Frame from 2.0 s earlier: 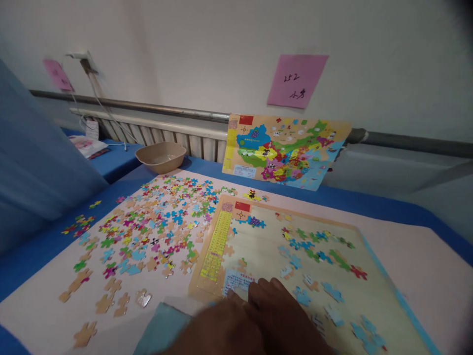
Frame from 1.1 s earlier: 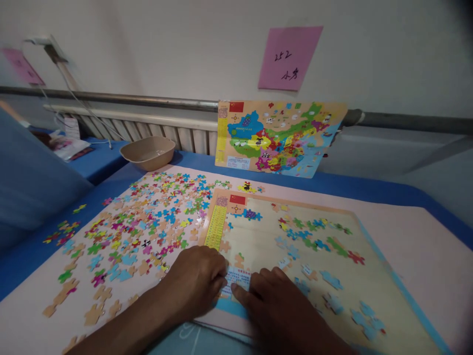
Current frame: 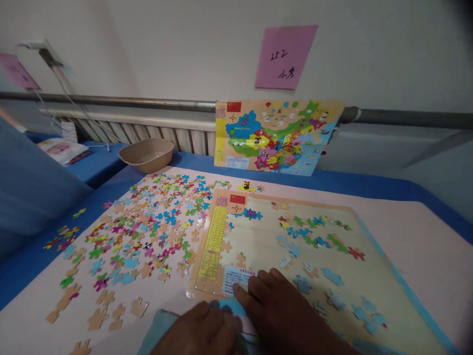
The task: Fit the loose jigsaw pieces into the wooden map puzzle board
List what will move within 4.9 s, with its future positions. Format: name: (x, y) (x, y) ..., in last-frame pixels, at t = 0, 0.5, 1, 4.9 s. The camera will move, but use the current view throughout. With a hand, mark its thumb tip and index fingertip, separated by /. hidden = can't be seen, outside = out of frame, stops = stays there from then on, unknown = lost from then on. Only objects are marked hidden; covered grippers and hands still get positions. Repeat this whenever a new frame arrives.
left hand: (238, 331)/(230, 344) (238, 334)/(238, 327) (237, 328)/(235, 317) unknown
right hand: (239, 299)/(234, 289) (240, 303)/(235, 292) (241, 303)/(233, 292) (331, 313)/(324, 315)

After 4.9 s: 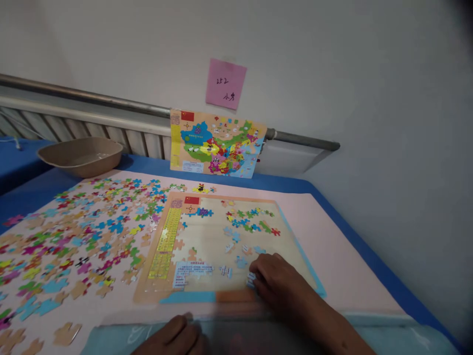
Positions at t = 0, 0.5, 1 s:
light blue jigsaw piece with printed text: (251, 279) (249, 278) (211, 277)
right hand: (257, 278)/(252, 279) (257, 273)/(252, 279) (224, 270)/(215, 278)

